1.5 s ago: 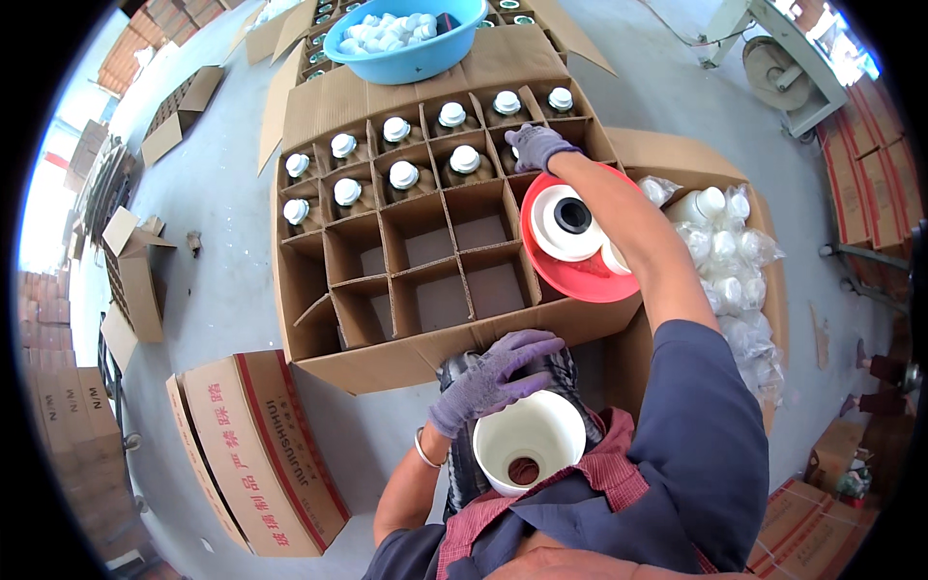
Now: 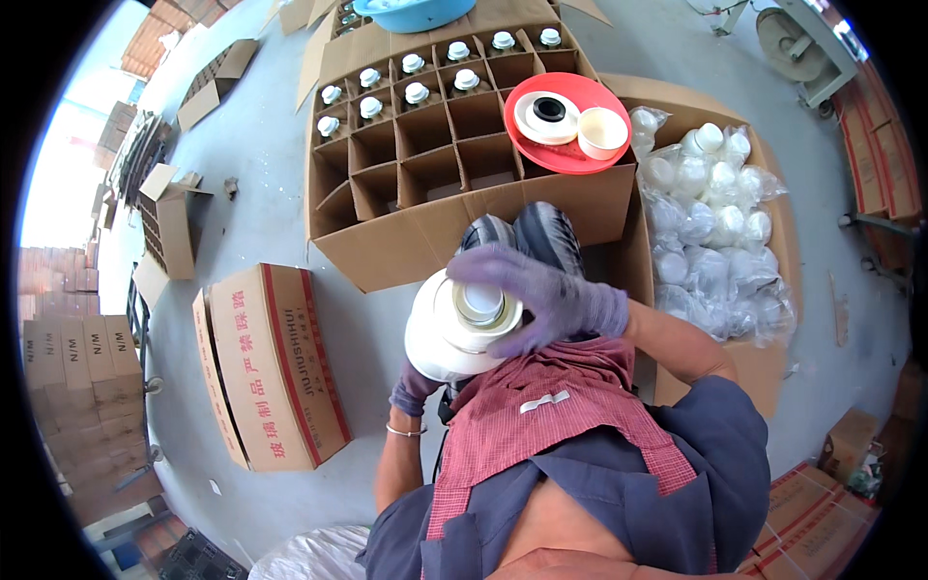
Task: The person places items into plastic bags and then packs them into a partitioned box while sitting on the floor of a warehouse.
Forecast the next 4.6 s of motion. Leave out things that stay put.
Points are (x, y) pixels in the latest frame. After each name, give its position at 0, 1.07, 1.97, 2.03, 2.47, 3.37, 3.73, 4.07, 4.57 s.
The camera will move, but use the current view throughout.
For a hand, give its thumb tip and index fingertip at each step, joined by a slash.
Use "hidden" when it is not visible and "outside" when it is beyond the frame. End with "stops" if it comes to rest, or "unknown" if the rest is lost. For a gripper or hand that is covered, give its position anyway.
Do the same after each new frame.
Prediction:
white thermos shell with handle: (455, 328) (480, 260) (513, 300) (513, 300) (522, 310) (564, 330) (560, 332) (560, 294) (560, 267)
white thermos base with black plug: (547, 116) (547, 116) (475, 119) (485, 106) (518, 237) (602, 298) (607, 306) (598, 262) (604, 239)
silver glass liner with white stopper: (480, 302) hidden (510, 279) (510, 279) hidden hidden hidden hidden hidden
left hand: (464, 361)/(457, 322) (440, 272)/(443, 239) (458, 133)/(484, 101) (503, 141)/(477, 93) (510, 306)/(543, 253) (517, 302)/(521, 302) (514, 302)/(525, 288) (504, 256)/(518, 249) (497, 251)/(507, 240)
right hand: (496, 360)/(455, 271) (546, 314)/(552, 277) (489, 127)/(488, 86) (479, 120)/(491, 83) (535, 212)/(532, 210) (608, 306)/(621, 298) (591, 299)/(575, 267) (606, 253)/(595, 208) (598, 238)/(560, 195)

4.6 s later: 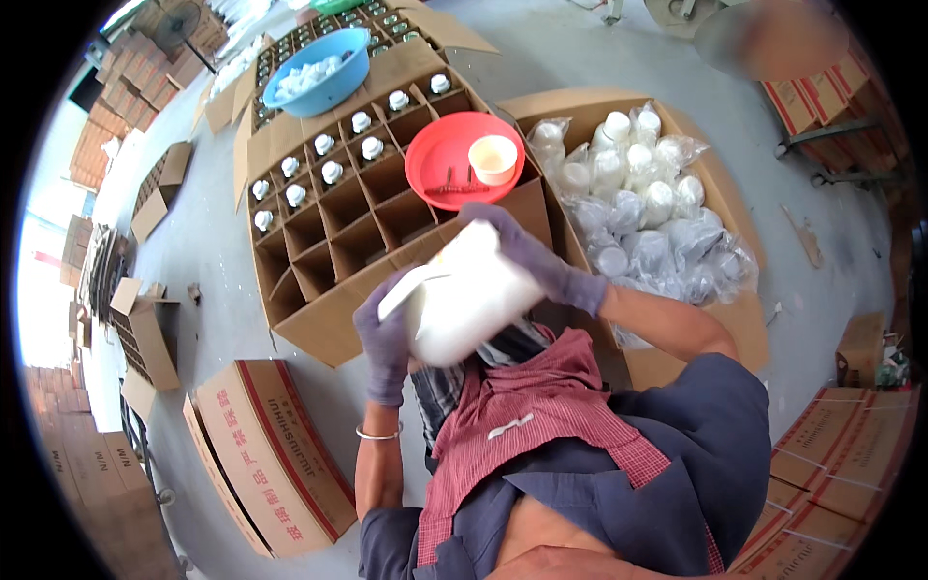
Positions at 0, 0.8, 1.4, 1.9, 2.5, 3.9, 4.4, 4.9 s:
white thermos shell with handle: (467, 297) (423, 308) (397, 338) (402, 346) (410, 348) (374, 273) (389, 263) (472, 335)
white thermos base with black plug: (509, 258) (454, 263) (412, 301) (432, 316) (434, 317) hidden hidden hidden
white thermos cup lid: (493, 158) (493, 158) (493, 158) (493, 158) (493, 158) (476, 267) (481, 274) (469, 258)
red two-pronged wrench: (458, 186) (458, 186) (442, 190) (455, 299) (450, 312) (450, 179) stops
left hand: (418, 300)/(426, 286) (360, 309)/(367, 300) (349, 331)/(366, 331) (376, 313)/(393, 313) (388, 330)/(394, 321) (382, 317)/(373, 300) (400, 313)/(398, 298) (416, 342)/(423, 320)
right hand: (497, 259)/(456, 231) (446, 277)/(414, 225) (428, 202)/(430, 198) (452, 299)/(440, 303) (446, 311)/(440, 302) (503, 282)/(480, 251) (483, 312)/(479, 250) (445, 241)/(444, 241)

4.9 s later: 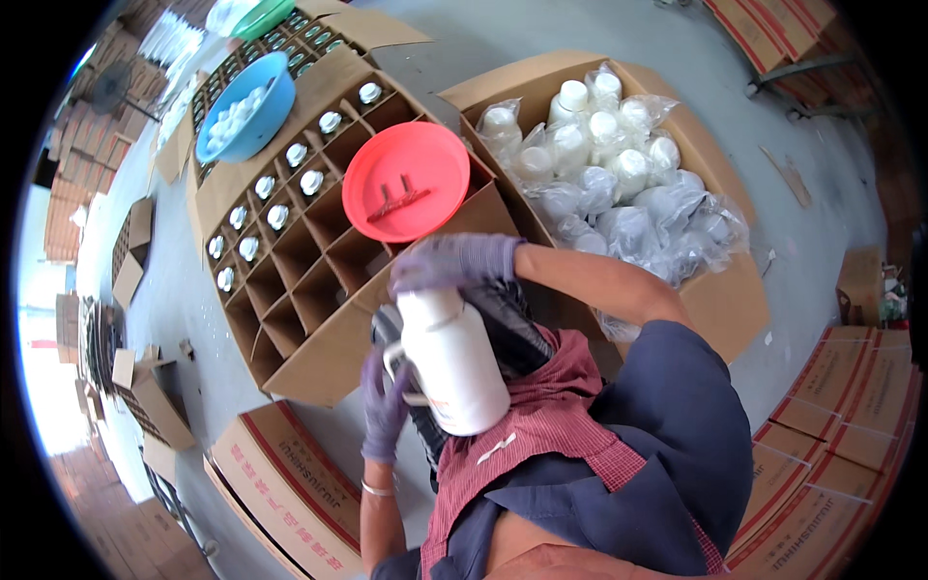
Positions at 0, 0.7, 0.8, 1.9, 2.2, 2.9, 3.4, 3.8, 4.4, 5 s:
white thermos shell with handle: (454, 365) (434, 401) (435, 398) (456, 369) (461, 374) (470, 393) (470, 393) (470, 393) (480, 388) (575, 196)
white thermos cup lid: (429, 302) (384, 348) (385, 344) (416, 307) (415, 312) (419, 347) (419, 347) (419, 347) (426, 354) (563, 117)
clear plastic bag: hidden (604, 125) (605, 122) (619, 82) (509, 20) (386, 115) (500, 315) (473, 325) (473, 380) (581, 202)
left hand: (399, 381)/(400, 361) (332, 329)/(339, 317) (334, 324)/(342, 313) (387, 307)/(401, 293) (381, 276)/(396, 264) (374, 193)/(380, 178) (402, 383)/(398, 361) (373, 379)/(375, 358) (495, 465)/(502, 446) (524, 361)/(530, 327)
right hand: (404, 281)/(405, 276) (588, 113)/(600, 104) (585, 109)/(597, 98) (578, 81)/(584, 67) (472, 20)/(447, 15) (375, 207)/(338, 149) (499, 332)/(482, 307) (487, 335)/(476, 309) (564, 384)/(548, 370) (598, 161)/(592, 155)

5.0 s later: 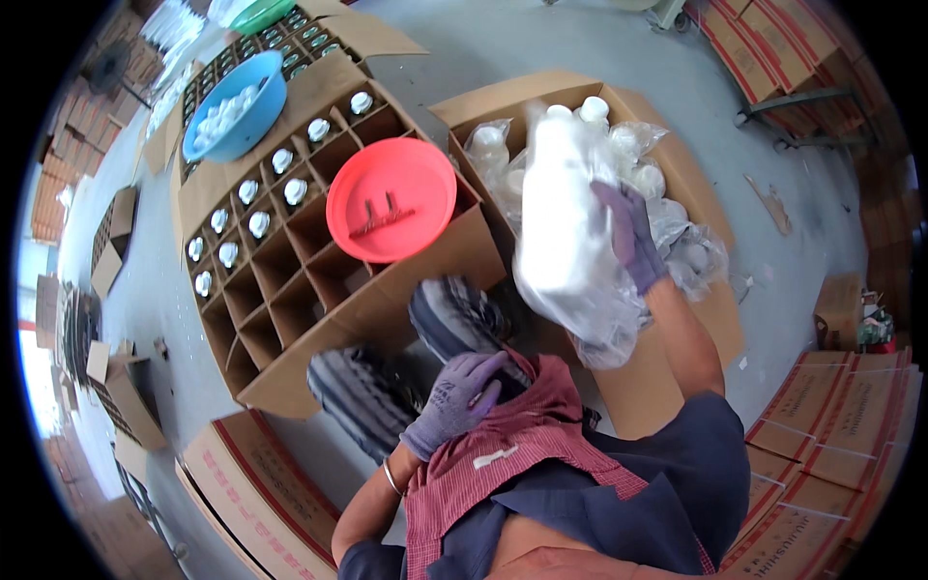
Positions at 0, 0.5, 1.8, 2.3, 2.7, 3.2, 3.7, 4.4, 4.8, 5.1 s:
white thermos shell with handle: (563, 225) (537, 148) stops
white thermos cup lid: (558, 145) (541, 123) (532, 129) stops
clear plastic bag: (570, 235) (538, 133) stops
white thermos cup lid: (558, 115) (558, 115) (460, 161) (413, 178) stops
white thermos shell with handle: (557, 139) (557, 139) (557, 139) (571, 132) (545, 48) (368, 377) (415, 410) (408, 420) (404, 425) (400, 428)
white thermos base with black plug: hidden hidden hidden hidden (483, 36) (340, 344) (401, 385) (382, 399) (369, 409) (306, 393)
left hand: (503, 388)/(510, 354) (493, 326)/(498, 302) (470, 207)/(466, 188) (401, 235)/(382, 195) (396, 230)/(366, 192) (310, 360)/(334, 348) (332, 397)/(338, 371) (341, 408)/(345, 380) (359, 435)/(343, 396) (336, 406)/(315, 357)
right hand: (589, 191)/(583, 184) (521, 152)/(525, 151) (484, 127)/(474, 114) (568, 137)/(577, 132) (613, 85)/(601, 77) (432, 335)/(414, 293) (426, 371)/(396, 333) (422, 392)/(398, 346) (419, 383)/(394, 338) (321, 378)/(301, 325)

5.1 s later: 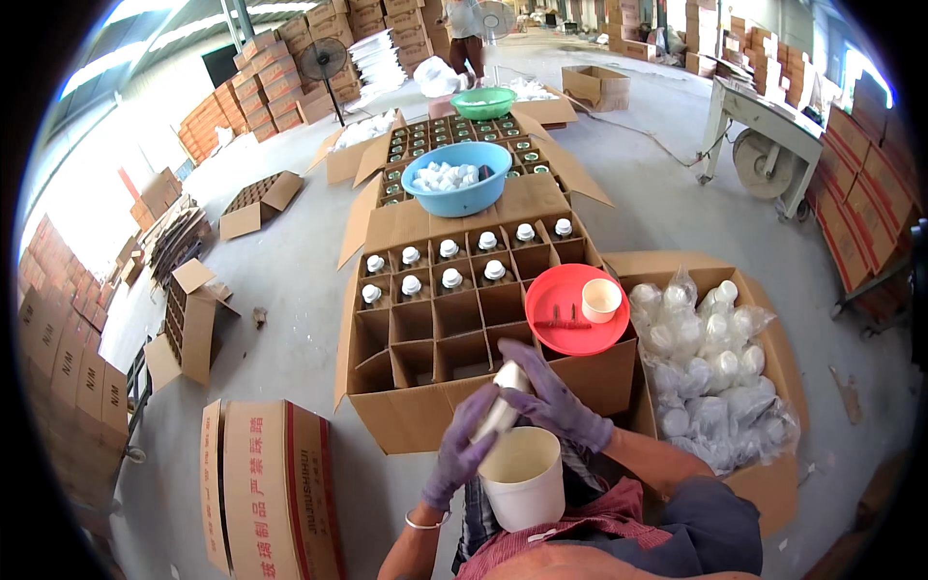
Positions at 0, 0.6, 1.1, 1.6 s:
white thermos shell with handle: (522, 480) (522, 480) (514, 468) (518, 459)
white thermos base with black plug: (499, 402) (504, 362) (544, 284) (544, 284)
silver glass liner with white stopper: (494, 274) (494, 274) (492, 272) (471, 242)
left hand: (488, 434)/(485, 391) (523, 417)/(541, 392) (534, 424)/(540, 400) (479, 360)/(486, 344)
right hand: (504, 401)/(502, 358) (519, 359)/(499, 342) (489, 269)/(499, 258) (482, 242)/(484, 218)

